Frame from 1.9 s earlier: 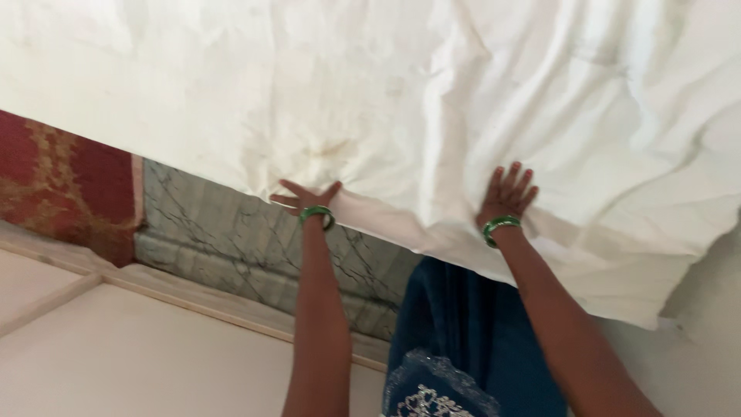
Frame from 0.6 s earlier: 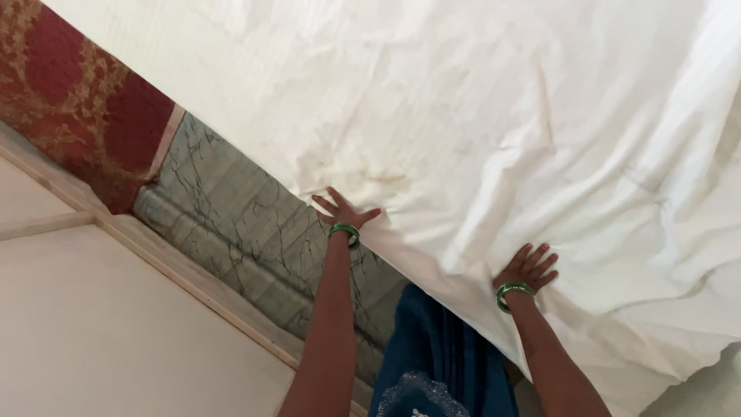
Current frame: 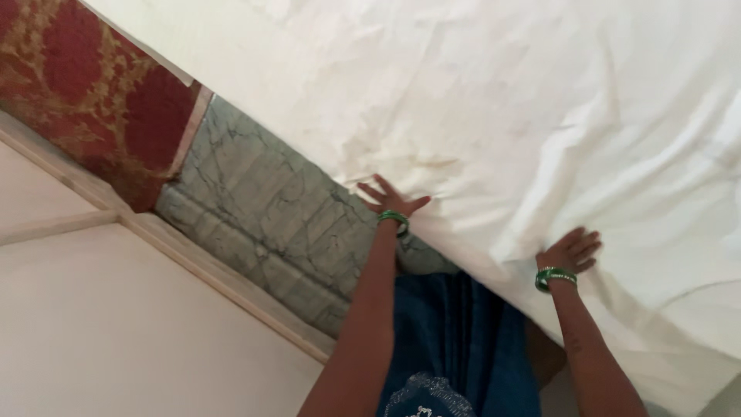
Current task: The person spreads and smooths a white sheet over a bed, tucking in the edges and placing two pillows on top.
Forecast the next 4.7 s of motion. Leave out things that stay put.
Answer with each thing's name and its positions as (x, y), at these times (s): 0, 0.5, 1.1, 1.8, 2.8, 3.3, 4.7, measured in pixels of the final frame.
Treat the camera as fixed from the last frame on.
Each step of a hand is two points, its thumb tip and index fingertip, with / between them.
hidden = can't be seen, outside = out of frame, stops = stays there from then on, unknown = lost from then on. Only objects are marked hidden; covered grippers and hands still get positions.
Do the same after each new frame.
white bed sheet: (509, 139) (464, 142) outside stops
left hand: (428, 199)/(372, 175) (410, 236)/(396, 195) (319, 260)/(317, 247) (295, 176)/(306, 161) (144, 93)/(151, 77) (36, 87)/(42, 70) outside
right hand: (534, 246)/(582, 221) (422, 240)/(417, 206) (410, 250)/(415, 201) (422, 241)/(410, 198) (210, 97)/(210, 70) (110, 76)/(110, 39) outside

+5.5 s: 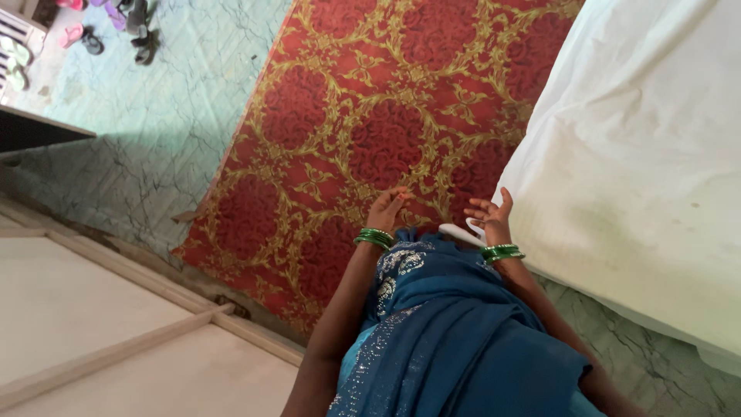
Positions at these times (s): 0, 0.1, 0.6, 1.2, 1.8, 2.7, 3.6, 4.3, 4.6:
left hand: (399, 196)/(404, 191) (401, 186)/(406, 181) (412, 143)/(419, 139) (482, 57)/(486, 56) outside outside outside outside outside
right hand: (483, 218)/(502, 187) (486, 214)/(505, 184) (500, 176)/(519, 148) (561, 93)/(587, 68) (624, 25)/(646, 10) outside outside outside outside

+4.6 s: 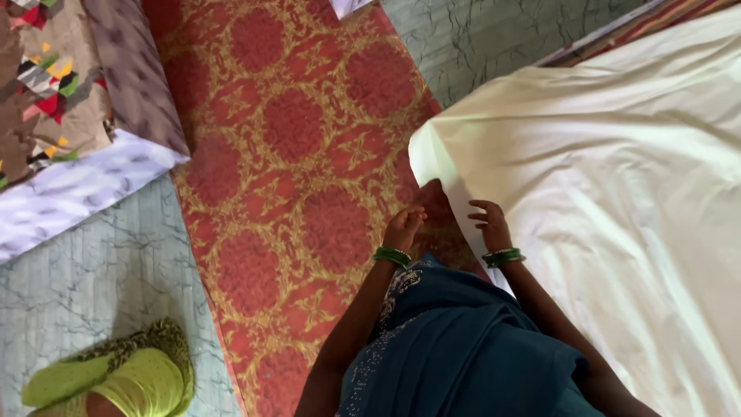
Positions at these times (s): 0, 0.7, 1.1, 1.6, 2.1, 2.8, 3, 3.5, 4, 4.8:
left hand: (418, 214)/(421, 208) (388, 96)/(393, 95) (385, 39)/(391, 40) (413, 1)/(421, 5) outside outside outside outside outside outside
right hand: (488, 222)/(474, 202) (445, 125)/(436, 103) (430, 81)/(427, 52) (454, 59)/(457, 35) outside outside outside outside outside outside

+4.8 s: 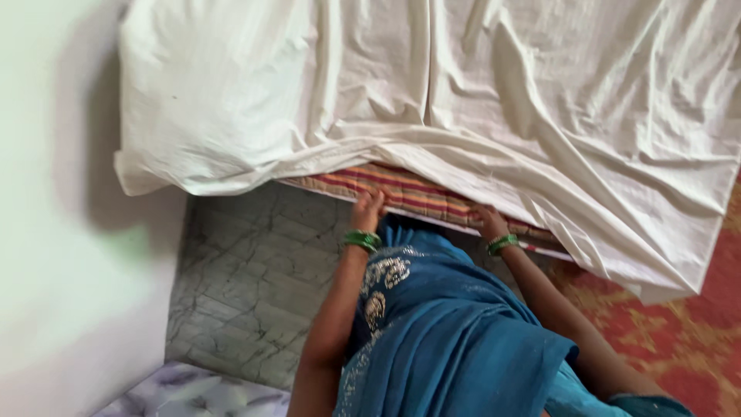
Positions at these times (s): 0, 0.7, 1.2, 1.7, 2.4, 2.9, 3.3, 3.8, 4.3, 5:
white bed sheet: (463, 93) (463, 93) (400, 110) (396, 114) (390, 112) (398, 132) (394, 128) (393, 139) (406, 140) (374, 131)
left hand: (380, 194)/(385, 194) (381, 167)/(385, 167) (373, 170)/(358, 139) (339, 185)/(340, 173) (288, 201)/(295, 195) (284, 204)/(292, 194) (296, 204)/(304, 193) (301, 236)/(308, 232) (279, 239)/(294, 233) (294, 241)/(299, 235)
right hand: (471, 219)/(467, 207) (458, 232)/(448, 213) (464, 199)/(457, 196) (448, 224)/(445, 232) (415, 252)/(406, 239) (462, 268)/(467, 249) (462, 266)/(461, 250) (479, 236)/(478, 236) (487, 263)/(482, 256) (429, 276)/(425, 264)

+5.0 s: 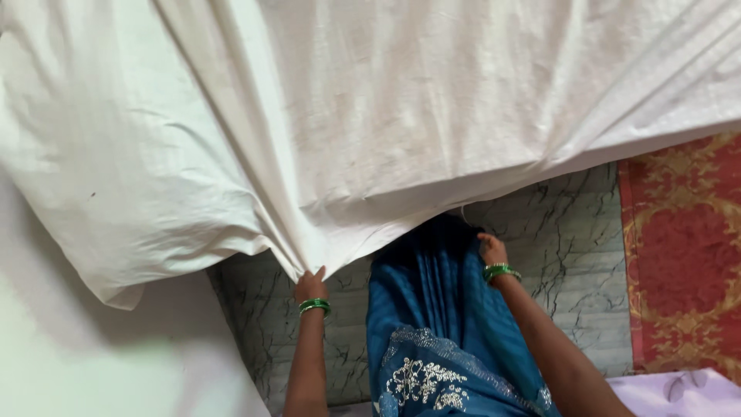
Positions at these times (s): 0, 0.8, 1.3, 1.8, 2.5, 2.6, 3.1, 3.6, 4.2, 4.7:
white bed sheet: (336, 110) (253, 148) (253, 148) (253, 148) (253, 148) (223, 122) (229, 118) (171, 135) (192, 95) (245, 61)
blue striped pillow: hidden hidden hidden hidden outside outside outside outside outside (17, 169)
left hand: (319, 276)/(321, 267) (271, 305)/(269, 297) (261, 324)/(264, 314) (223, 333)/(229, 320) (94, 302)/(89, 294) (93, 296)/(93, 296) (98, 289)/(112, 292) (16, 319)/(51, 313) outside (89, 216)/(82, 221)
right hand: (486, 240)/(475, 228) (318, 244)/(306, 242) (323, 257)/(316, 260) (346, 287)/(338, 288) (203, 279)/(192, 282) (201, 284)/(190, 283) (182, 290)/(171, 287) (113, 307)/(80, 286) (66, 246)/(66, 242) (128, 227)/(124, 224)

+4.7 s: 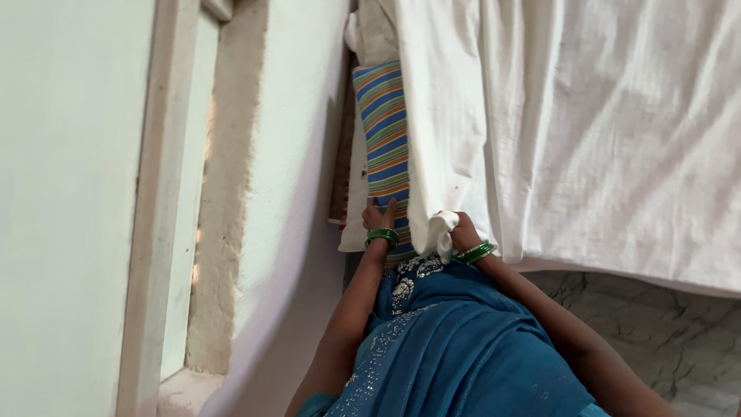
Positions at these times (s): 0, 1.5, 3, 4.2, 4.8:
white bed sheet: (573, 133) (550, 143) (634, 85) (572, 90) (496, 120)
blue striped pillow: (388, 151) (335, 156) (573, 169) (624, 159) (624, 159)
left hand: (396, 199)/(373, 199) (329, 184)/(307, 158) (606, 156)/(595, 129) (427, 171)/(424, 166) (391, 174)/(390, 166)
right hand: (441, 223)/(433, 219) (408, 239)/(405, 235) (553, 243)/(541, 233) (489, 202)/(481, 179) (459, 228)/(467, 193)

